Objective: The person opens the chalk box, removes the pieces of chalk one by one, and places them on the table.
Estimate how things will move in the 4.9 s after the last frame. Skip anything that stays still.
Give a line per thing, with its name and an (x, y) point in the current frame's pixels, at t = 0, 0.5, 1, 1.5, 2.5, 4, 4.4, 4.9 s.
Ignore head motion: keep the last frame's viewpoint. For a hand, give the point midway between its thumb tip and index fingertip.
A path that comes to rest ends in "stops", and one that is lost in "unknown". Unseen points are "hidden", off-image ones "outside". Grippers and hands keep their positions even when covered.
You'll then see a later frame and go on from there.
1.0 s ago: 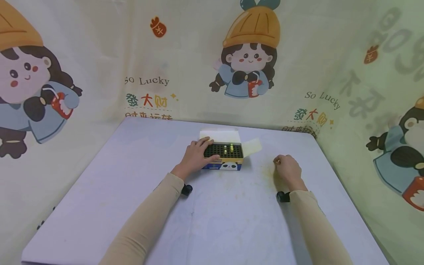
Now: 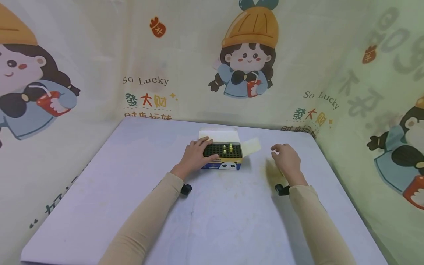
right hand: (274, 152) (266, 136) (246, 132) (229, 142) (230, 150) (230, 150) (230, 149) (230, 146)

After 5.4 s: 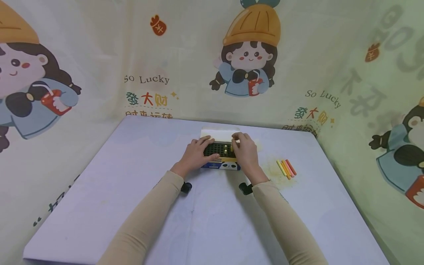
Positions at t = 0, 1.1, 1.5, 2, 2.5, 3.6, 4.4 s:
yellow chalk stick: (234, 143) (250, 140) (261, 146) (270, 156) (272, 160) (275, 164) hidden
right hand: (232, 139) (247, 137) (258, 143) (268, 154) (272, 160) (275, 164) (273, 152)

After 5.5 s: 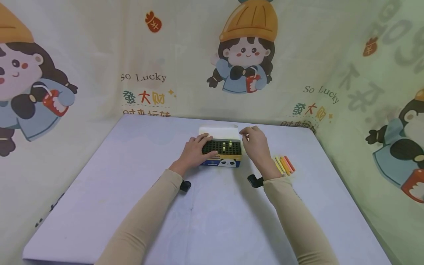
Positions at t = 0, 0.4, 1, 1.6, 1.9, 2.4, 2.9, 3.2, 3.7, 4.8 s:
yellow chalk stick: (224, 149) (224, 149) (224, 149) (224, 149) (224, 149) (224, 149) (224, 148) (224, 147) (224, 146) (238, 131)
right hand: (243, 135) (230, 143) (224, 147) (223, 149) (223, 149) (223, 149) (224, 148) (224, 147) (224, 144) (237, 127)

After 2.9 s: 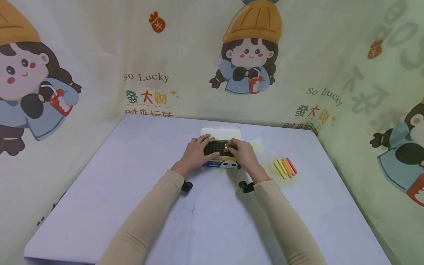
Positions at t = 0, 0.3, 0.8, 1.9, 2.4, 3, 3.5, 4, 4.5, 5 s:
yellow chalk stick: (226, 149) (226, 148) (226, 147) (241, 132) (247, 131) (255, 136) (264, 138) (267, 141) (270, 143) (272, 147)
right hand: (226, 149) (226, 148) (227, 145) (240, 128) (245, 128) (254, 132) (264, 136) (267, 139) (270, 142) (272, 147)

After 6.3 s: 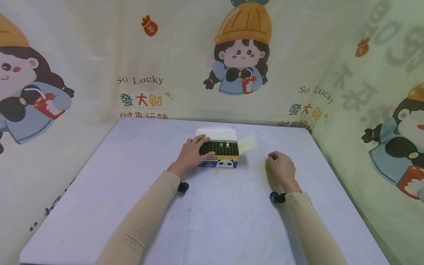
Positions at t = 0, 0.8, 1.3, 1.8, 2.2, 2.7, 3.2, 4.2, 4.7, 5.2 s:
yellow chalk stick: (270, 158) (269, 161) (269, 160) (272, 168) stops
right hand: (270, 157) (271, 160) (271, 159) (269, 150) (265, 141) (249, 134) (233, 137) (227, 145) stops

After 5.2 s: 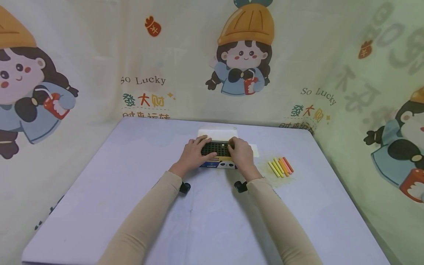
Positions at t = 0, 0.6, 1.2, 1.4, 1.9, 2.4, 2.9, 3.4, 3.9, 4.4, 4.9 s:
yellow chalk stick: (229, 144) (230, 142) (232, 139) (233, 138) (235, 136) (238, 135) (242, 136) (247, 138) (253, 141) (258, 145) (261, 148)
right hand: (228, 145) (228, 141) (230, 137) (231, 135) (233, 132) (236, 132) (241, 133) (245, 136) (252, 139) (257, 143) (260, 146)

